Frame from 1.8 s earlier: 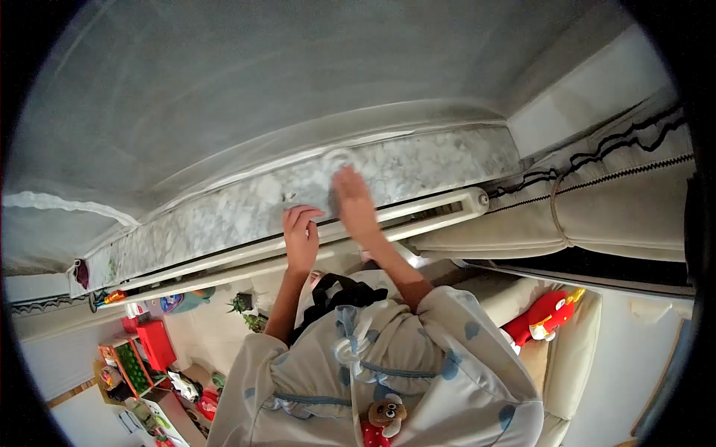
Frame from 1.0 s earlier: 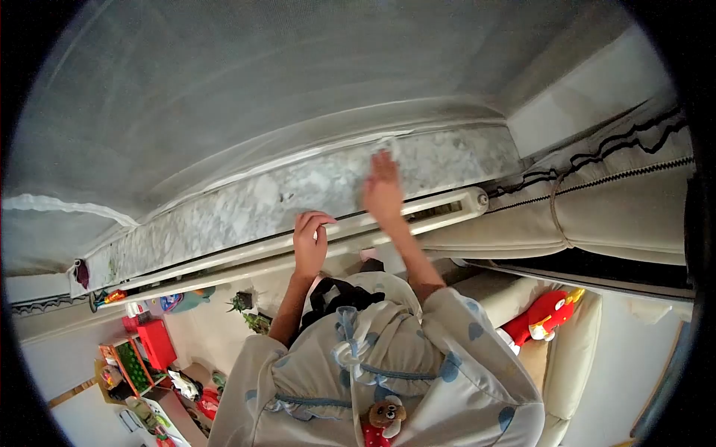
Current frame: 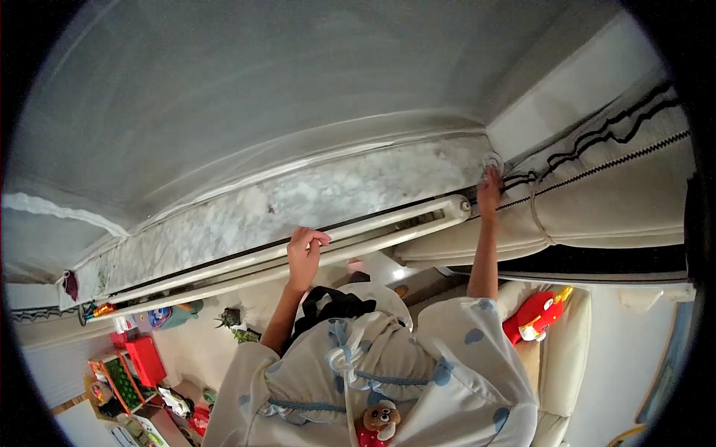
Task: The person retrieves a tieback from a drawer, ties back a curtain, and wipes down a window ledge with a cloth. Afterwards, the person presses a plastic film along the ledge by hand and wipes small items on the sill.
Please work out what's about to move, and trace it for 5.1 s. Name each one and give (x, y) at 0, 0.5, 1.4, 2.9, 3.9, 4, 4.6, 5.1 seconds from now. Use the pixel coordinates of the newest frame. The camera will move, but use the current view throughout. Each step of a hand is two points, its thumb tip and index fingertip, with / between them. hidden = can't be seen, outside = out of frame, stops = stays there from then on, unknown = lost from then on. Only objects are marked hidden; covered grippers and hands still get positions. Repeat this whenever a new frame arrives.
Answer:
white wiping cloth: (491, 163) (361, 180) (322, 197) (308, 186) (296, 191) (296, 190) (323, 180) (317, 191)
left hand: (315, 239)/(325, 238) (334, 226)/(345, 226) (295, 195)/(294, 187) (304, 176)/(305, 171) (285, 176)/(287, 166) (287, 178)/(286, 169) (310, 212)/(314, 200) (282, 183)/(285, 180)
right hand: (484, 181)/(488, 165) (369, 211)/(363, 188) (351, 205)/(343, 192) (323, 197)/(316, 182) (312, 198)/(303, 189) (313, 201)/(306, 195) (340, 161)/(344, 165) (349, 178)/(357, 182)

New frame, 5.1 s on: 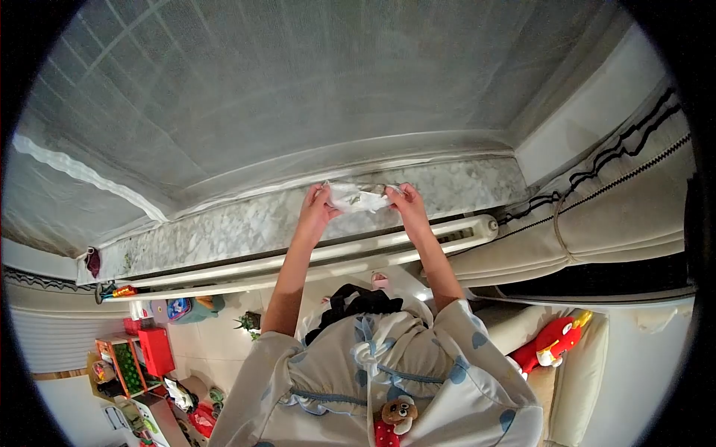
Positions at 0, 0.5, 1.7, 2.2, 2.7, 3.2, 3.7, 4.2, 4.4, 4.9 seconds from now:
white wiping cloth: (358, 198) (365, 203) (381, 190) (392, 193) (400, 200) (519, 193) (487, 182) (512, 173) (508, 180) (434, 187)
left hand: (325, 187)/(328, 186) (329, 194)/(331, 186) (322, 190)/(331, 189) (374, 197)/(367, 195) (390, 187)/(392, 191) (424, 199)/(429, 195) (436, 206)/(446, 202) (445, 214)/(453, 211) (437, 216)/(444, 211) (377, 211)/(386, 207)
right hand: (388, 188)/(395, 193) (393, 189)/(393, 183) (425, 211)/(403, 198) (417, 183)/(414, 168) (400, 227)/(405, 206) (509, 188)/(516, 186) (480, 194)/(484, 178) (503, 178)/(512, 167) (494, 186)/(505, 172) (434, 208)/(435, 185)

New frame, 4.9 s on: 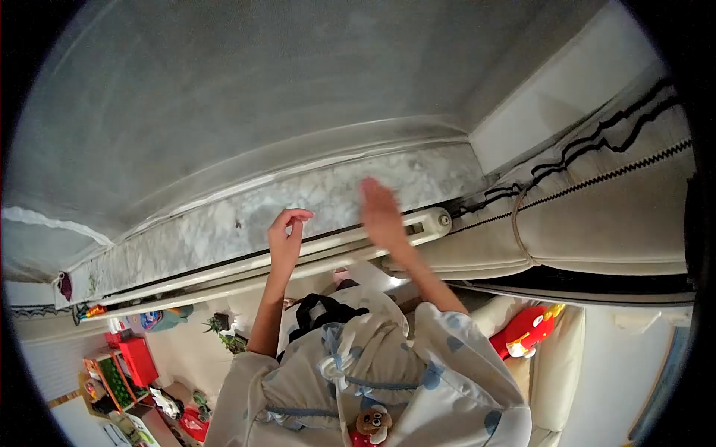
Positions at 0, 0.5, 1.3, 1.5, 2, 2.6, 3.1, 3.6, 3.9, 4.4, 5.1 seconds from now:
white wiping cloth: (368, 186) (441, 185) (328, 204) (331, 202) (198, 224) (304, 189) (271, 199) (181, 226) (272, 194) (194, 221) (137, 240)
left hand: (299, 220)/(308, 215) (310, 235)/(318, 231) (233, 260)/(238, 259) (233, 266)/(238, 264) (201, 287)/(205, 284) (198, 274)/(198, 268) (201, 271)/(190, 261) (197, 273)/(188, 262) (197, 277)/(187, 262) (185, 283)/(179, 271) (139, 288)/(136, 280)
right hand: (369, 209)/(369, 182) (426, 197)/(436, 177) (324, 221)/(328, 198) (321, 213)/(327, 192) (195, 233)/(195, 216) (308, 187)/(307, 187) (260, 204)/(264, 185) (189, 223)/(187, 214) (276, 196)/(278, 185) (200, 229)/(193, 215) (140, 240)/(142, 238)

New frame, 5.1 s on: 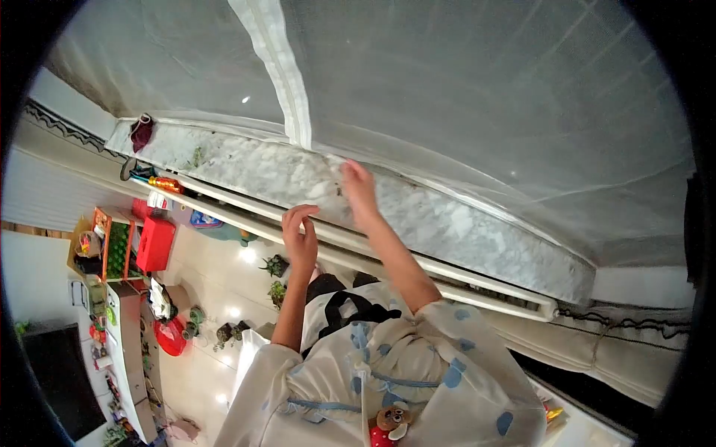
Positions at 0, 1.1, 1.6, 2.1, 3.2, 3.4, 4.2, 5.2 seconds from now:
white wiping cloth: (346, 168) (335, 169) (326, 178) stops
left hand: (307, 219)/(316, 210) (297, 149)/(301, 136) (298, 147)/(300, 138) (295, 145)/(298, 141) (299, 156)/(302, 154) (299, 158)/(309, 149) (303, 162)/(311, 149) (296, 166)/(304, 151)
right hand: (342, 168)/(340, 165) (323, 177)/(325, 167) (329, 157)/(333, 150) (338, 156)/(338, 152) (331, 168)/(333, 164) (330, 173)/(332, 163) (323, 174)/(322, 155) (309, 168)/(310, 150)

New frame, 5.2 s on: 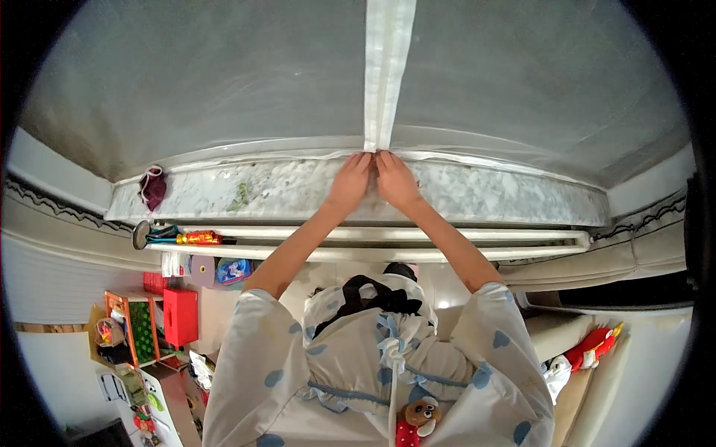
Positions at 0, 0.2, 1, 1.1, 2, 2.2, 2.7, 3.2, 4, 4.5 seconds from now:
left hand: (366, 176)/(371, 159) (366, 177)/(371, 160) (367, 171)/(368, 159) (363, 174)/(364, 160) (309, 174)/(317, 151) (306, 168)/(315, 151) (234, 163)/(233, 152) (233, 161)/(235, 158) stops
right hand: (381, 175)/(378, 157) (377, 179)/(377, 159) (375, 178)/(376, 159) (373, 183)/(373, 164) (331, 175)/(325, 157) (323, 176)/(315, 159) (284, 157)/(281, 151) (283, 155)/(278, 154) (277, 163)/(271, 158) (276, 159)/(273, 159)

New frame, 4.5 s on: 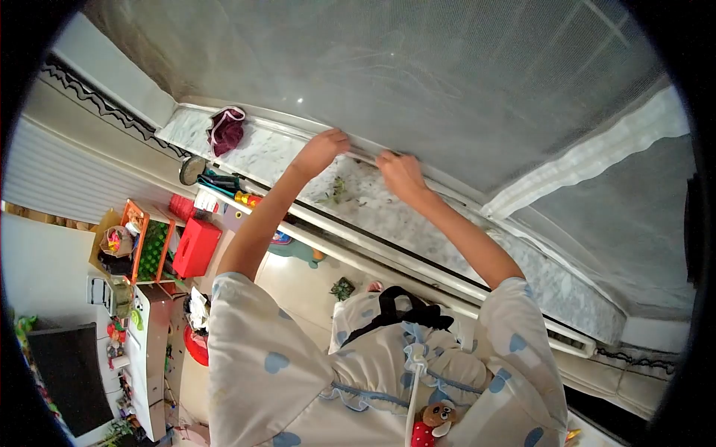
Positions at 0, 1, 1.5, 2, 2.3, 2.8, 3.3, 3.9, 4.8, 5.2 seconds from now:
left hand: (340, 152)/(341, 151) (325, 153)/(336, 144) (323, 140)/(322, 140) (320, 141)/(322, 137) (314, 143)/(321, 140) (317, 143)/(323, 138) (318, 145)/(320, 143) (308, 141)/(310, 136) (329, 148)/(334, 143) (330, 148)/(335, 141)
right hand: (387, 169)/(384, 168) (375, 177)/(372, 161) (381, 188)/(375, 170) (391, 190)/(386, 175) (393, 191)/(387, 177) (340, 154)/(339, 147) (343, 153)/(340, 149) (338, 152)/(334, 141) (391, 193)/(386, 174) (400, 201)/(398, 181)

